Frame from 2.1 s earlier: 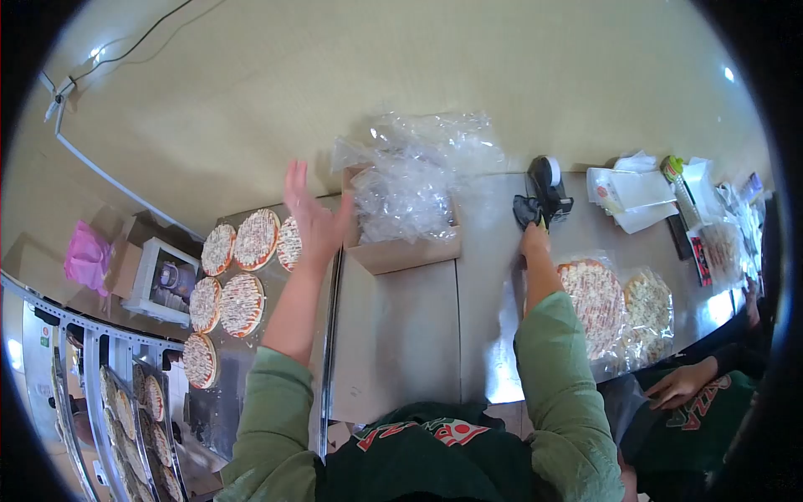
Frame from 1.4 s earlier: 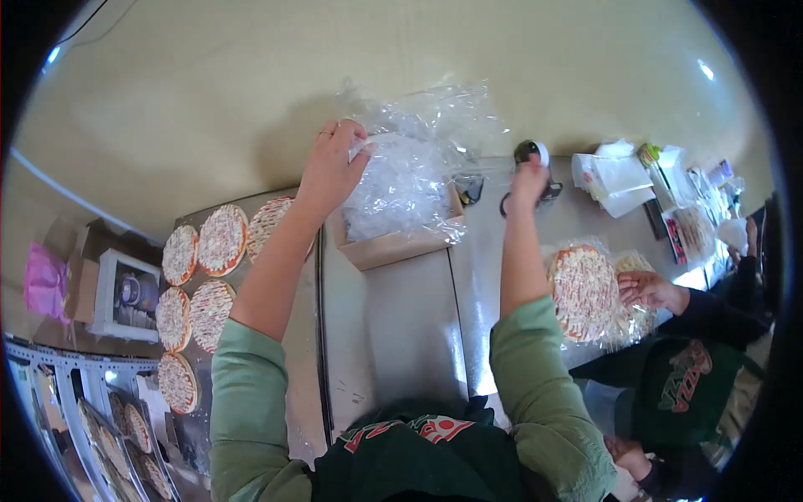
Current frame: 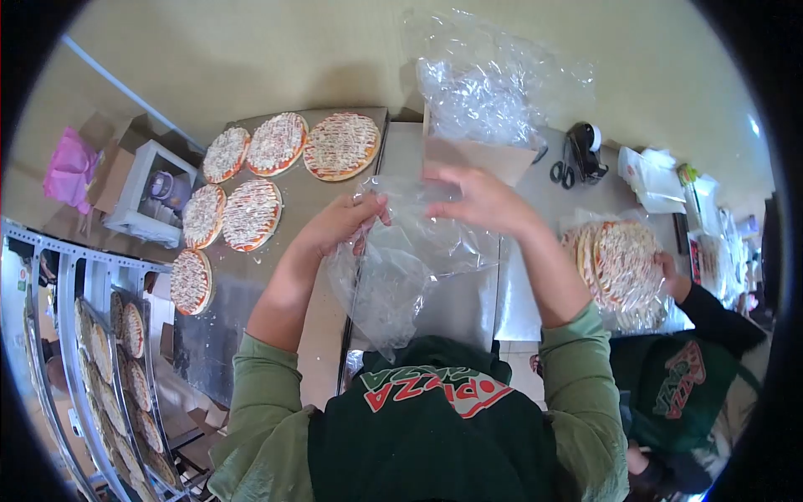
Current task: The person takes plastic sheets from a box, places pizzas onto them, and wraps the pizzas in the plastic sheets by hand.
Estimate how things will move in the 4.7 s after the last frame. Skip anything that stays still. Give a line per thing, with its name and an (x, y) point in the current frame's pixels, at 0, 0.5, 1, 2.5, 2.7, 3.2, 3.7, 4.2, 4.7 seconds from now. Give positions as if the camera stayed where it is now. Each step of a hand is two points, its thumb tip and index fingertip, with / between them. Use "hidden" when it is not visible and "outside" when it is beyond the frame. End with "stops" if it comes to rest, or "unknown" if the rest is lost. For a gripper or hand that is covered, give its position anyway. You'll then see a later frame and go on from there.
round topped pizza: (191, 281) (191, 281) (191, 281) (191, 281) (191, 281) (191, 281) (191, 281) (195, 286) (208, 297)
clear plastic sheet: (404, 251) (410, 231) (449, 249) (449, 283) (443, 283) stops
left hand: (384, 203)/(384, 217) (436, 248)/(428, 244) (396, 246)/(404, 269) (416, 280)/(416, 257) (423, 309)/(432, 267) (428, 292)/(419, 235) (406, 340)/(400, 290) (177, 333)/(198, 315) (188, 308)/(189, 286)
right hand: (434, 200)/(429, 167) (463, 243)/(441, 241) (515, 258)/(512, 259) (520, 261)/(522, 262) (543, 257)/(549, 240) (509, 293)/(510, 246) (515, 302)/(520, 276) (525, 309)/(523, 273) (516, 296)/(520, 271)

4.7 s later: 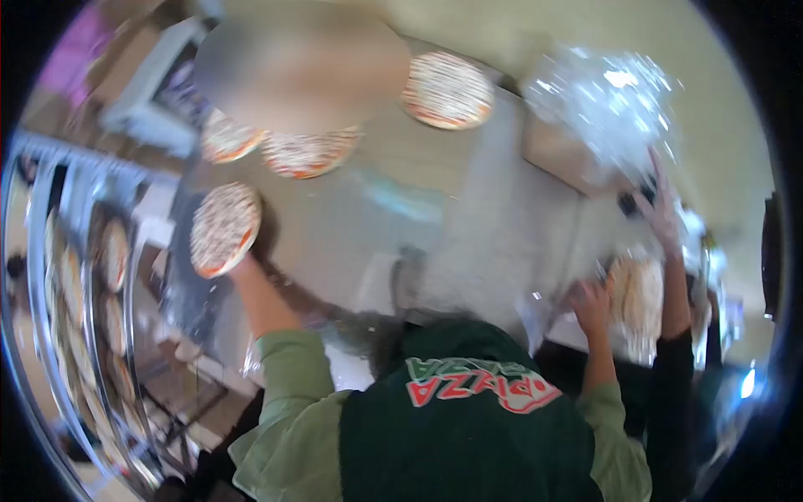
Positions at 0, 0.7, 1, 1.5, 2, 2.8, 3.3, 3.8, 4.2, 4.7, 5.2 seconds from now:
round topped pizza: (226, 230) (551, 269) (551, 267) (541, 265) stops
clear plastic sheet: (470, 279) (470, 279) (470, 279) (487, 258) (488, 255) (462, 248) (483, 258) (497, 262) (515, 271) (528, 277) (513, 265)
left hand: (194, 240)/(200, 211) (526, 247)/(549, 251) (494, 245)/(514, 246) (420, 195)/(412, 188) (410, 187)/(403, 186) (439, 169)/(440, 183) (522, 265)/(536, 231) (569, 270)/(586, 257) (592, 251)/(599, 249) (608, 250)/(604, 248) (551, 285)/(568, 252)
right hand: (571, 303)/(581, 281) (581, 302)/(589, 284) (584, 299)/(590, 285) (406, 304)/(412, 295) (397, 301)/(399, 292) (464, 320)/(470, 313) (537, 309)/(533, 310) (578, 304)/(581, 301) (585, 311)/(591, 308) (591, 317)/(591, 314) (593, 313)/(597, 304)

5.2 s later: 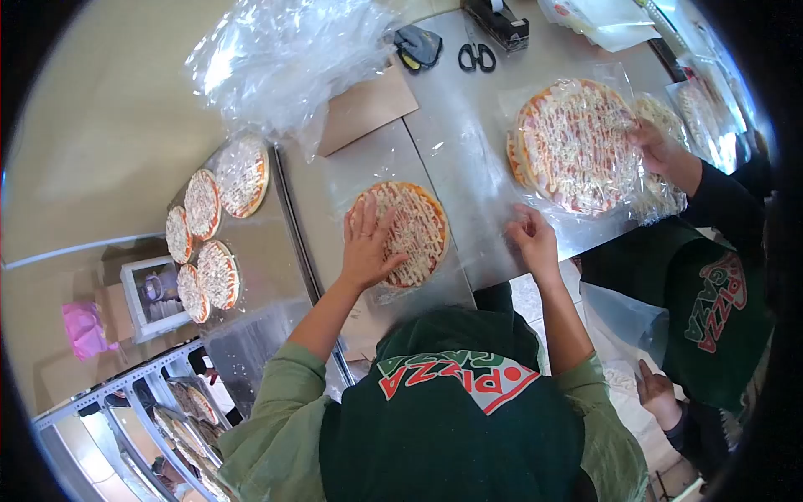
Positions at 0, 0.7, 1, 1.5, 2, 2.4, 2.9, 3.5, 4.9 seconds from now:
round topped pizza: (400, 233) (400, 233) (393, 236) (392, 239) (499, 112) (456, 64) (449, 63) (452, 72) (452, 72)
clear plastic sheet: (414, 233) (387, 241) (387, 240) (392, 240) (502, 113) (456, 62) (448, 62) (452, 72) (452, 72)
clear plastic sheet: hidden hidden hidden hidden hidden hidden hidden (261, 77) (330, 246)
left hand: (407, 254)/(392, 211) (386, 228)/(384, 203) (331, 233)/(316, 220) (341, 244)/(347, 251) (425, 109)/(441, 102) (426, 72)/(410, 68) (338, 79)/(325, 59) (194, 105)/(217, 90) (229, 297)/(239, 292)
right hand: (511, 227)/(515, 209) (396, 293)/(383, 272) (417, 246)/(425, 228) (418, 218)/(427, 206) (545, 77)/(540, 71) (481, 38)/(489, 20) (436, 50)/(446, 27) (237, 110)/(224, 64) (340, 246)/(337, 219)

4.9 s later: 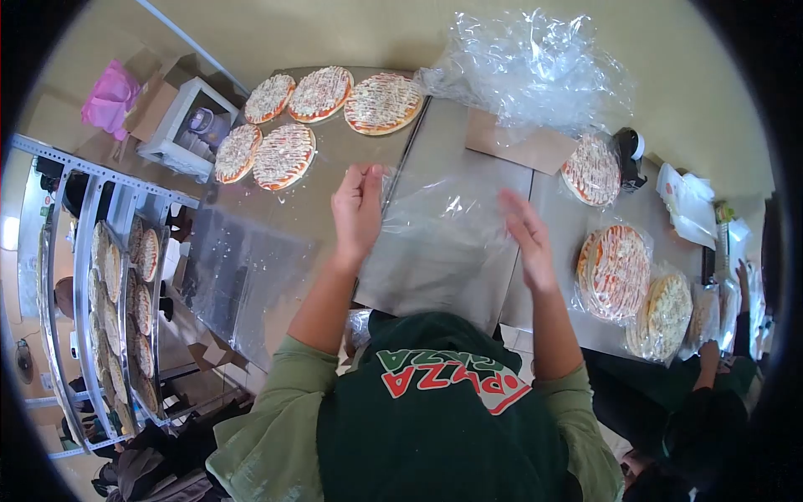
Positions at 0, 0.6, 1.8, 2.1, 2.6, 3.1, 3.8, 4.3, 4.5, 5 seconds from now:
round topped pizza: (284, 156) (284, 156) (284, 156) (284, 156) (284, 156) (281, 157) (358, 198) (428, 238) (457, 256) (473, 247)
clear plastic sheet: (433, 211) (402, 179) (440, 245) (448, 253) stops
left hand: (375, 169)/(382, 175) (382, 197)/(373, 194) (336, 224)/(341, 239) (358, 224)/(340, 212) (458, 278)/(456, 236) (236, 189)/(264, 181) unknown
right hand: (511, 211)/(509, 195) (397, 188)/(390, 185) (544, 226)/(543, 230) (549, 230)/(564, 219) (565, 216)/(571, 193) (502, 239)/(514, 212) (519, 239)/(523, 216) (524, 245)/(527, 227) (527, 247)/(527, 229) (493, 249)/(500, 230)

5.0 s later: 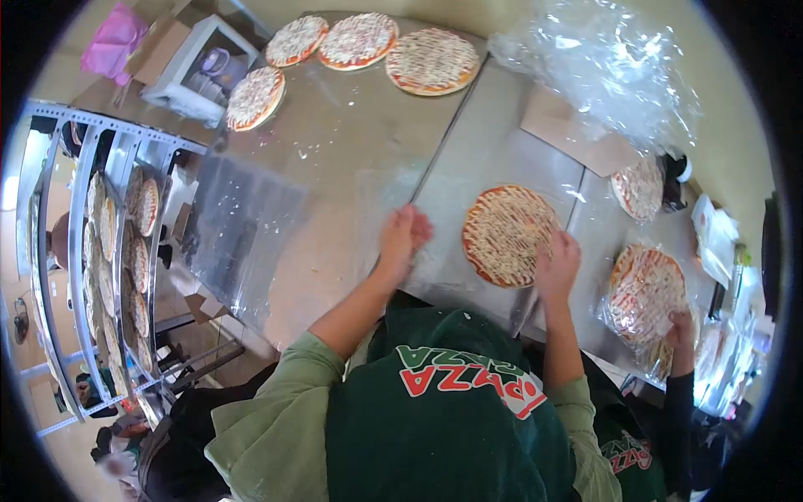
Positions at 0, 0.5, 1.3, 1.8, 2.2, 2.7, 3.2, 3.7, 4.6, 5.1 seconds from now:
round topped pizza: (512, 236) (512, 236) (512, 236) (512, 236) (512, 236) (512, 236) (513, 238) (655, 196) (644, 181) (644, 181)
clear plastic sheet: (483, 238) (468, 234) (527, 241) (527, 245) (516, 239) (512, 240) (506, 236) (651, 197) (644, 181) (644, 181)
clear plastic sheet: hidden hidden hidden hidden hidden hidden hidden hidden (570, 76) (401, 83)
left hand: (408, 209)/(417, 209) (374, 171)/(366, 175) (561, 248)/(546, 200) (515, 239)/(530, 212) (523, 259)/(529, 218) (505, 201)/(504, 173) (471, 207)/(474, 221) (655, 184)/(645, 154) (613, 49)/(604, 55) outside/(448, 8)
right hand: (539, 248)/(549, 230) (363, 289)/(368, 279) (612, 271)/(623, 259) (609, 281)/(621, 269) (529, 283)/(532, 256) (499, 292)/(502, 274) (550, 240)/(548, 229) (681, 204)/(679, 197) (637, 99)/(647, 84) (613, 79)/(616, 72)

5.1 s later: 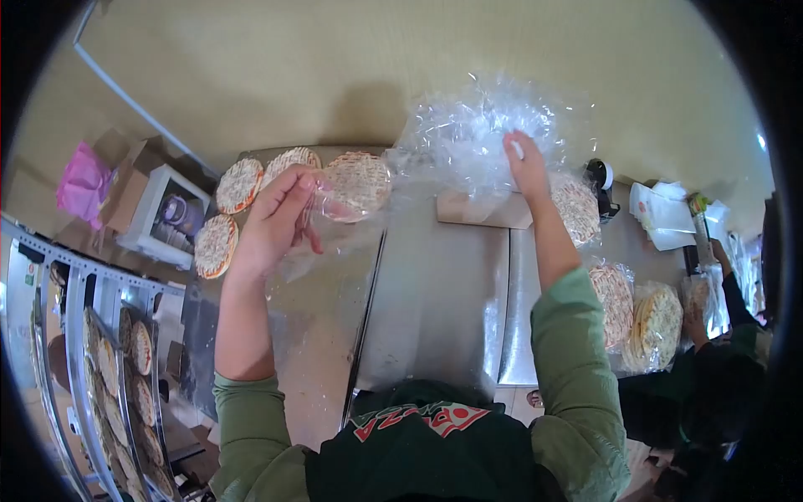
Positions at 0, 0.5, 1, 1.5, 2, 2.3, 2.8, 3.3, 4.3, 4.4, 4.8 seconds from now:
round topped pizza: (216, 246) (216, 246) (216, 246) (216, 246) (216, 246) (216, 246) (216, 246) (216, 246) (230, 269) hidden hidden
clear plastic sheet: (329, 220) (404, 278) (446, 291) (403, 328) (429, 324) (440, 329) stops
left hand: (307, 178)/(323, 187) (384, 250)/(374, 244) (394, 318)/(400, 330) (346, 325)/(354, 344) (320, 328)/(323, 333) (453, 334)/(452, 315) (457, 343)/(452, 299) (389, 316)/(354, 273) (210, 283)/(212, 261) unknown
right hand: (500, 146)/(504, 134) (486, 294)/(477, 288) (500, 309)/(499, 302) (423, 327)/(422, 331) (536, 297)/(535, 299) (538, 301)/(538, 301) (512, 319)/(515, 287) (525, 319)/(519, 295) (519, 328)/(517, 298) (523, 327)/(521, 301) (515, 320)/(527, 297)

